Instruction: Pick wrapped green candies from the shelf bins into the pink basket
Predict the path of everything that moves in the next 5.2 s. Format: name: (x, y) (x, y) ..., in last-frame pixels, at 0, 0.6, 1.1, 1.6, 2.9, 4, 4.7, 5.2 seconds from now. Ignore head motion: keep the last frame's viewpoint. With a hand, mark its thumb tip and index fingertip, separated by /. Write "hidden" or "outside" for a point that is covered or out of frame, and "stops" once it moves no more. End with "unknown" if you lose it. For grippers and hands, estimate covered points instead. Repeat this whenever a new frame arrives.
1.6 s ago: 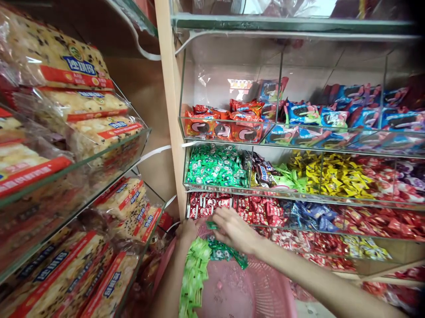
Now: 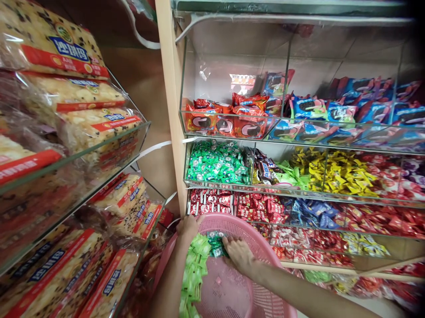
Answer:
right hand: (227, 257)/(224, 242) (228, 258)/(225, 240) (231, 257)/(230, 244) (230, 256)/(230, 247) (238, 259)/(236, 253) (217, 267)/(219, 263) (232, 244)/(230, 249) unknown

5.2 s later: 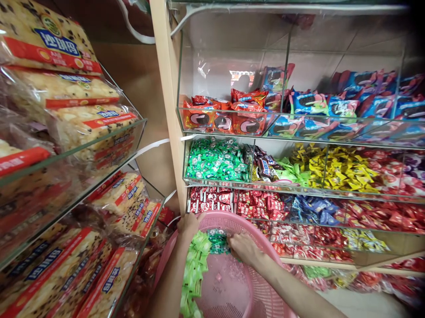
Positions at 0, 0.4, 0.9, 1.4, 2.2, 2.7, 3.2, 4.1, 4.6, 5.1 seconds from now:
pink plastic basket: (224, 277) (224, 277) (223, 272) (224, 262) (222, 257) (222, 256) (222, 255) (222, 256) (222, 261) (224, 268)
second handful of green candies: hidden hidden hidden hidden hidden hidden (218, 167) (222, 163) (222, 162) (214, 210)

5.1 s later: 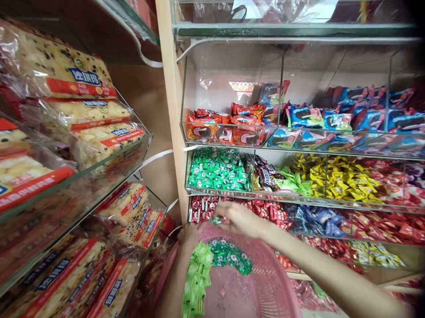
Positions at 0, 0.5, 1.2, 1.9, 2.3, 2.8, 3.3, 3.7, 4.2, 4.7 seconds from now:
pink plastic basket: (227, 283) (227, 280) (226, 281) (226, 282) (226, 279) (226, 277) (224, 272) (226, 275) (226, 274) (225, 271)
second handful of green candies: (216, 220) (214, 241) (215, 243) (216, 241) hidden hidden hidden hidden hidden hidden
third handful of green candies: hidden hidden hidden hidden hidden hidden hidden (235, 176) (230, 176) (222, 179)
right hand: (219, 223)/(216, 220) (220, 237)/(215, 236) (217, 249)/(216, 237) (219, 244)/(219, 234) (211, 238)/(217, 231) (240, 169)/(237, 169) (231, 167)/(231, 170) (233, 180)/(234, 179) (228, 181)/(225, 173) (220, 187)/(216, 185)

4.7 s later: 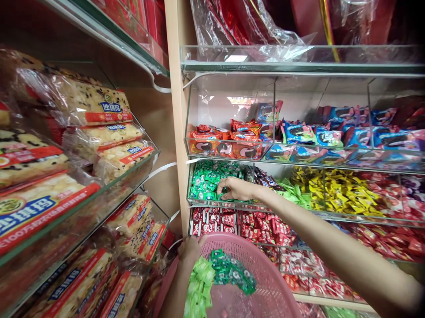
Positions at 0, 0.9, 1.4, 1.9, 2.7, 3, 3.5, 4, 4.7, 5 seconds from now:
pink plastic basket: (228, 290) (228, 291) (228, 291) (228, 289) (228, 292) (229, 293) (229, 296) (230, 302) stops
third handful of green candies: (224, 191) (216, 181) (215, 184) (211, 185) (219, 185) (220, 185) (219, 188) (219, 224) (227, 256) (226, 255)
right hand: (222, 199)/(218, 196) (213, 188)/(215, 184) (211, 192)/(213, 187) (208, 192)/(209, 186) (219, 188)/(215, 179) (218, 189)/(216, 179) (217, 192)/(216, 186) (220, 228)/(218, 224) (232, 253)/(228, 253) (234, 253)/(227, 253)

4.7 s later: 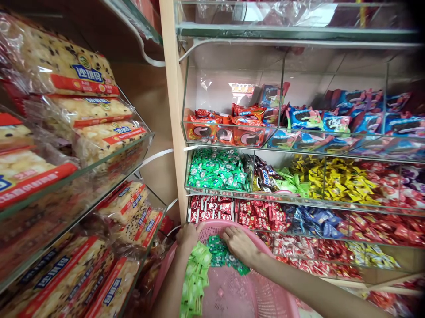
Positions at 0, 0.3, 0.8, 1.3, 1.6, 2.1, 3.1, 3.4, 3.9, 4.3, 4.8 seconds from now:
pink plastic basket: (226, 283) (225, 282) (225, 283) (225, 285) (225, 285) (225, 285) (224, 282) (225, 280) (224, 271) stops
right hand: (229, 239)/(225, 238) (231, 238)/(223, 238) (232, 245)/(224, 241) (230, 251)/(224, 240) (233, 248)/(228, 239) (231, 246)/(229, 234) (226, 246)/(225, 234) (216, 194)/(213, 190) (221, 186)/(212, 181) (219, 181)/(215, 174) (205, 187)/(203, 183)

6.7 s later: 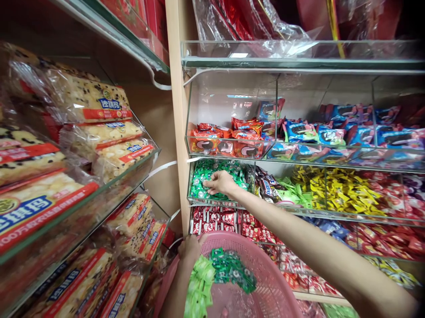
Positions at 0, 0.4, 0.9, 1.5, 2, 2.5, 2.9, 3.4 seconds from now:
pink plastic basket: (228, 289) (228, 290) (230, 301) (229, 304) stops
fourth handful of green candies: (211, 184) (205, 187) (225, 204) (240, 271) (249, 247) (244, 262) (245, 266) (245, 269)
right hand: (199, 184)/(212, 182) (197, 185)/(207, 185) (224, 211)/(227, 212) (251, 267)/(245, 266) (254, 251)/(251, 250) (254, 263)/(247, 263) (252, 272)/(246, 266) (252, 274)/(246, 269)

